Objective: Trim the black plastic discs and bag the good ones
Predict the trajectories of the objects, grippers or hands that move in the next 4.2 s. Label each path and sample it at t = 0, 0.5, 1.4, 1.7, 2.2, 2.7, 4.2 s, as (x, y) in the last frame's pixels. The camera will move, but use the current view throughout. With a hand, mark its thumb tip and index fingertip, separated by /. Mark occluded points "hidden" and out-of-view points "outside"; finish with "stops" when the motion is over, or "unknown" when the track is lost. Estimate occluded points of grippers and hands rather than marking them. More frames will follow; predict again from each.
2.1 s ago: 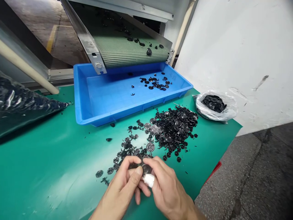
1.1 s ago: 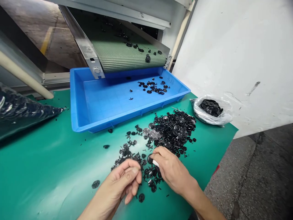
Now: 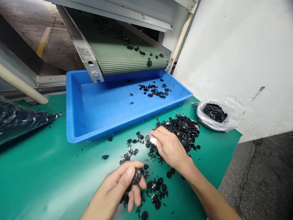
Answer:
handful of black plastic discs: (130, 186) (130, 188) (131, 190) (133, 184) (138, 183) (140, 187) hidden
black plastic disc: (148, 139) (147, 158) (143, 176) hidden hidden hidden hidden
left hand: (140, 169)/(146, 170) (141, 165)/(140, 176) (145, 168)/(148, 172) (142, 160)/(145, 174) (152, 169)/(148, 185) (150, 169)/(150, 186) (146, 188)/(157, 196)
right hand: (156, 141)/(148, 141) (151, 158)/(140, 151) (161, 147)/(153, 147) (161, 150)/(155, 153) (157, 182)/(146, 175) (158, 167)/(151, 172) (159, 179)/(152, 186)

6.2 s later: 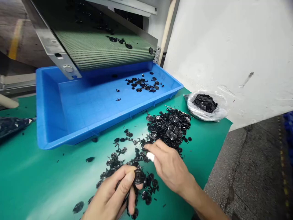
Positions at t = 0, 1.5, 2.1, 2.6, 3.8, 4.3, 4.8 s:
handful of black plastic discs: hidden (127, 188) (130, 197) (116, 188) (130, 205) (139, 199) (149, 193)
black plastic disc: hidden (147, 174) (145, 181) (123, 163) hidden hidden hidden
black plastic disc: hidden hidden hidden hidden (142, 177) (151, 175) (157, 175)
right hand: (154, 155)/(144, 154) (154, 173)/(140, 170) (144, 184)/(133, 188) (148, 148)/(143, 149) (149, 182)/(138, 175) (156, 181)/(145, 166) (181, 162)/(169, 158)

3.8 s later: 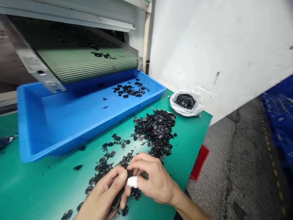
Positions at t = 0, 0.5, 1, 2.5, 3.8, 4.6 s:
handful of black plastic discs: (117, 198) (126, 191) (134, 185) hidden hidden (136, 196)
black plastic disc: (129, 174) (137, 170) (143, 169) hidden hidden hidden
right hand: (137, 177)/(125, 172) (143, 175)/(131, 163) (166, 155)/(155, 153) (147, 158)/(140, 154) (174, 132)/(167, 127) (158, 176)/(145, 170)

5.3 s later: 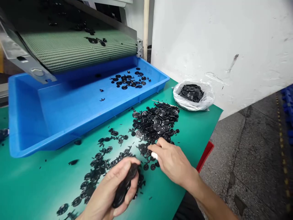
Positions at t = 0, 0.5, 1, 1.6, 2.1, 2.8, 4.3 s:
handful of black plastic discs: (123, 188) (127, 186) (128, 182) (122, 189) (112, 178) (127, 183) (131, 183)
black plastic disc: hidden (153, 155) (147, 177) (135, 169) hidden hidden hidden
left hand: (134, 160)/(139, 164) (140, 159)/(143, 166) (146, 169)/(142, 186) (135, 163)/(137, 170) (123, 156)/(124, 159) (142, 170)/(141, 176) (144, 171)/(144, 170)
right hand: (160, 151)/(150, 150) (158, 151)/(152, 148) (154, 178)/(137, 175) (160, 151)/(148, 148) (157, 151)/(150, 152) (148, 168)/(140, 162) (155, 170)/(141, 159)

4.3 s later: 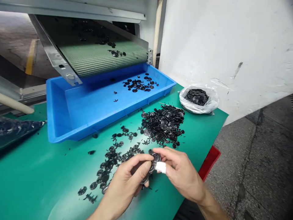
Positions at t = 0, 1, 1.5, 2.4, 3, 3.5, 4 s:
handful of black plastic discs: (141, 171) (166, 133) (201, 93) hidden hidden hidden hidden
pile of black plastic discs: (163, 125) (163, 125) (163, 125) (163, 125) (167, 122) (170, 124) (172, 123)
black plastic disc: (155, 159) (176, 128) hidden hidden hidden hidden hidden
left hand: (152, 161)/(152, 162) (182, 125)/(173, 126) (211, 89)/(207, 88) (175, 159)/(181, 157) (167, 117)/(168, 109) (176, 130)/(180, 121) (152, 129)/(155, 126)
right hand: (162, 163)/(150, 152) (186, 149)/(176, 142) (186, 153)/(178, 141) (178, 136)/(171, 133) (174, 142)/(164, 133) (187, 137)/(181, 132) (184, 142)/(180, 137)

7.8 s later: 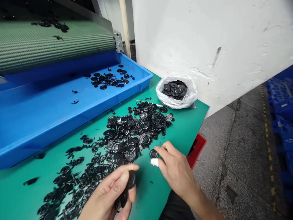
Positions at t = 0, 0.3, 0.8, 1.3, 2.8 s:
black plastic disc: (154, 154) (151, 161) (127, 187) hidden hidden
black plastic disc: hidden hidden hidden (151, 143) (116, 174)
small handful of black plastic discs: hidden (123, 206) (113, 210) (112, 209) (110, 192)
right hand: (162, 155)/(153, 149) (159, 164)/(148, 159) (147, 160)/(135, 157) (156, 148)/(148, 141) (131, 167)/(116, 170)

